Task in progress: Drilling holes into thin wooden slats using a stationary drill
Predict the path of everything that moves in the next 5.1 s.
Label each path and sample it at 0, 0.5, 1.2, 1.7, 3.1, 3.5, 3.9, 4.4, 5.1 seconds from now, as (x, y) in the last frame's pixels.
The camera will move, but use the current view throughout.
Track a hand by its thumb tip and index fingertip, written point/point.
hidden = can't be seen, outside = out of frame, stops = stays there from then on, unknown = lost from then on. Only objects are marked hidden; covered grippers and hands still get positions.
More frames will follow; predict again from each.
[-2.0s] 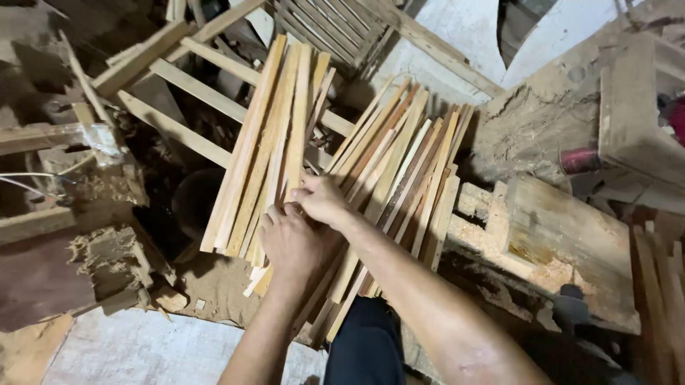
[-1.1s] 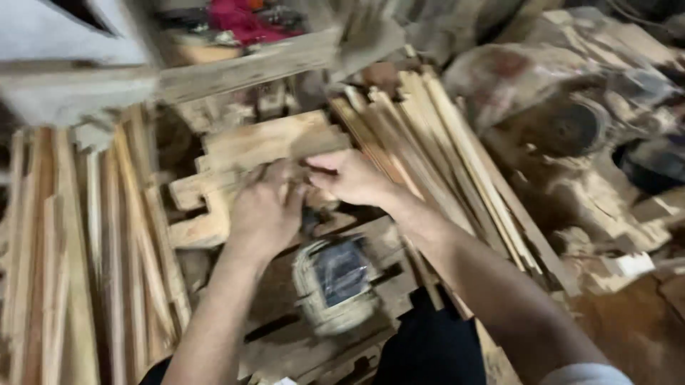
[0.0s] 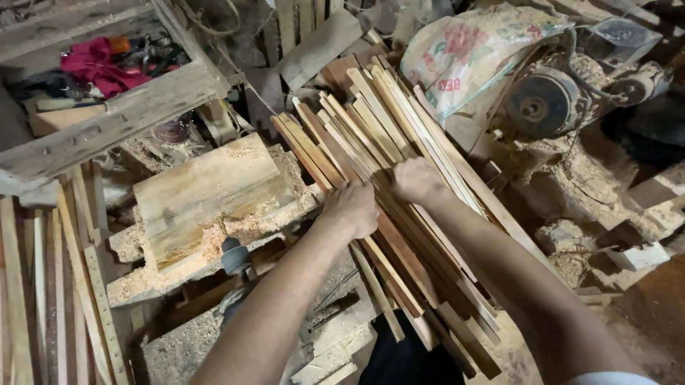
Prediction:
thin pale wooden slat: (420, 211) (353, 180) (256, 188) (258, 185) (278, 178) (281, 179) (281, 180) (276, 181) (276, 184)
left hand: (377, 218)/(367, 198) (329, 198)/(325, 185) (165, 233)/(163, 226) (186, 235)/(183, 229) (199, 222)/(199, 215) (201, 226)/(201, 220) (205, 228)/(202, 222) stops
right hand: (398, 182)/(406, 187) (354, 179)/(351, 177) (263, 190)/(259, 183) (228, 211)/(220, 204) (228, 211)/(229, 202) (235, 211)/(237, 203) (233, 213)/(233, 204) stops

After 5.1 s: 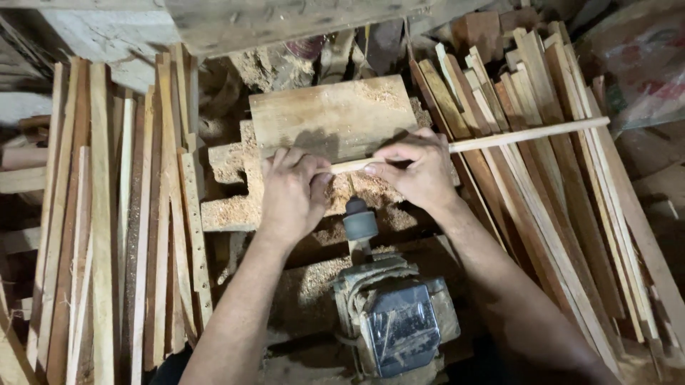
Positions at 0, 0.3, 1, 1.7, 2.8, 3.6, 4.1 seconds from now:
thin pale wooden slat: (441, 150) (433, 146) (431, 150) (422, 148) (417, 148) (406, 145) (402, 151)
left hand: (326, 176)/(328, 171) (322, 175)/(320, 165) (319, 179)/(319, 172) (315, 174)/(316, 168) (317, 175)/(315, 168) (303, 167)/(305, 163) (314, 173)/(315, 167)
right hand: (367, 166)/(374, 160) (368, 162)/(377, 152) (368, 166)/(378, 157) (365, 164)/(375, 152) (367, 161)/(378, 150) (370, 155)/(381, 143) (368, 163)/(379, 150)

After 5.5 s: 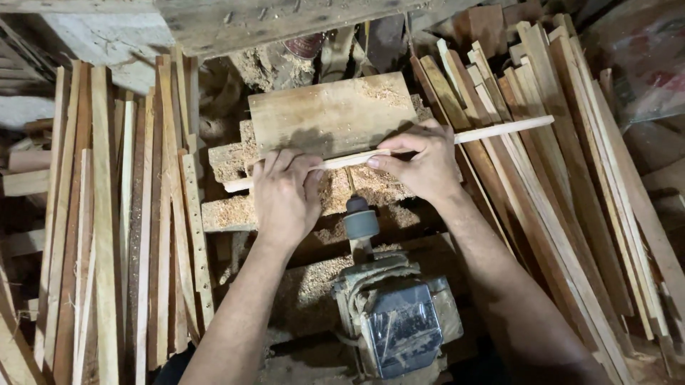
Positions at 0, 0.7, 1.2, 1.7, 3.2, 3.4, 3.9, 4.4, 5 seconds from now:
thin pale wooden slat: (390, 153) (372, 155) (370, 159) (362, 154) (338, 162) (338, 161) (337, 166) (322, 165) (322, 166)

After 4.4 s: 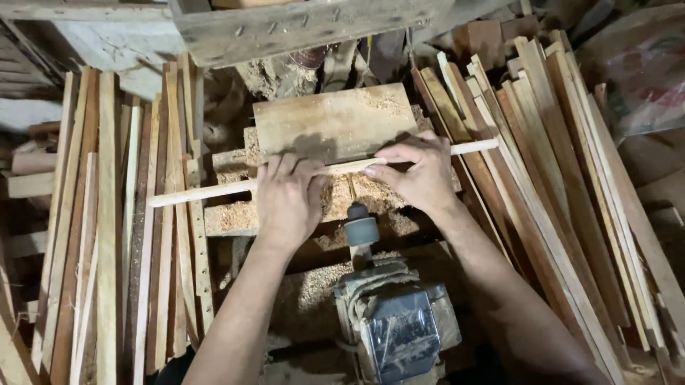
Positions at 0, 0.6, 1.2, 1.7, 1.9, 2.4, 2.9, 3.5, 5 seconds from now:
thin pale wooden slat: (325, 171) (325, 173) (310, 173) (307, 177) (307, 178) (290, 177) (288, 180) (274, 180) (254, 188)

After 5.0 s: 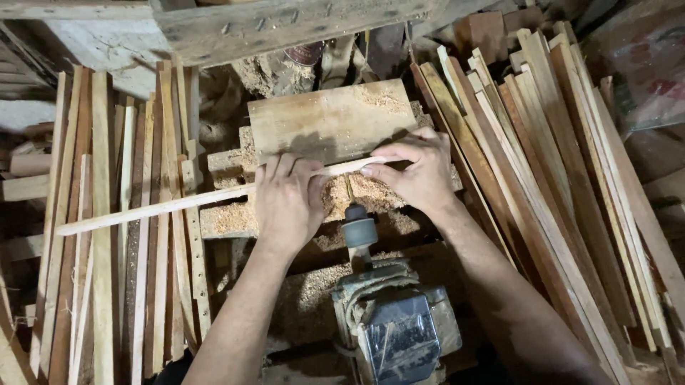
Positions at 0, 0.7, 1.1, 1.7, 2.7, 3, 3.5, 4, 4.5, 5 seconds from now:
thin pale wooden slat: (248, 190) (241, 190) (230, 192) (227, 198) (212, 197) (209, 201) (194, 197) (194, 200) (182, 202) (185, 200)
left hand: (320, 175)/(317, 169) (310, 174)/(311, 170) (321, 180)/(318, 171) (319, 183)/(319, 178) (316, 178)/(316, 172) (317, 183)/(317, 177) (320, 178)/(320, 170) (318, 179)/(319, 174) (306, 175)/(309, 169) (321, 178)/(320, 171)
right hand: (367, 170)/(377, 159) (364, 163)/(374, 146) (363, 168)/(371, 158) (364, 173)/(372, 162) (363, 171)/(369, 163) stops

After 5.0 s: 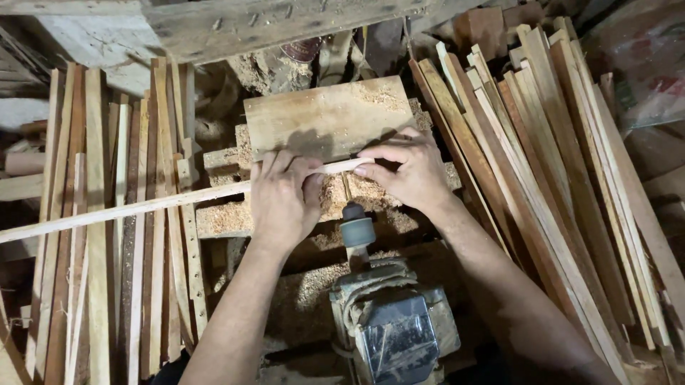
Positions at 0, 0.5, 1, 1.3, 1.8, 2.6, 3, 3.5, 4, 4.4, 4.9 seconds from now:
thin pale wooden slat: (180, 200) (180, 202) (166, 196) (167, 203) (169, 204) (176, 204) (153, 265) outside outside outside hidden
left hand: (318, 177)/(317, 169) (317, 178)/(318, 173) (316, 174)/(320, 162) (320, 177)/(321, 170) (318, 177)/(321, 173) (227, 203)/(208, 186) (153, 295)/(158, 283) outside (43, 347)/(34, 347) (26, 361)/(14, 362) (191, 277)/(168, 259)
right hand: (360, 169)/(363, 159) (361, 170)/(362, 161) (358, 167)/(355, 158) (357, 169)/(356, 160) (358, 172)/(358, 163) (367, 154)/(364, 141) (248, 266)/(240, 244) outside outside outside (162, 248)/(145, 227)

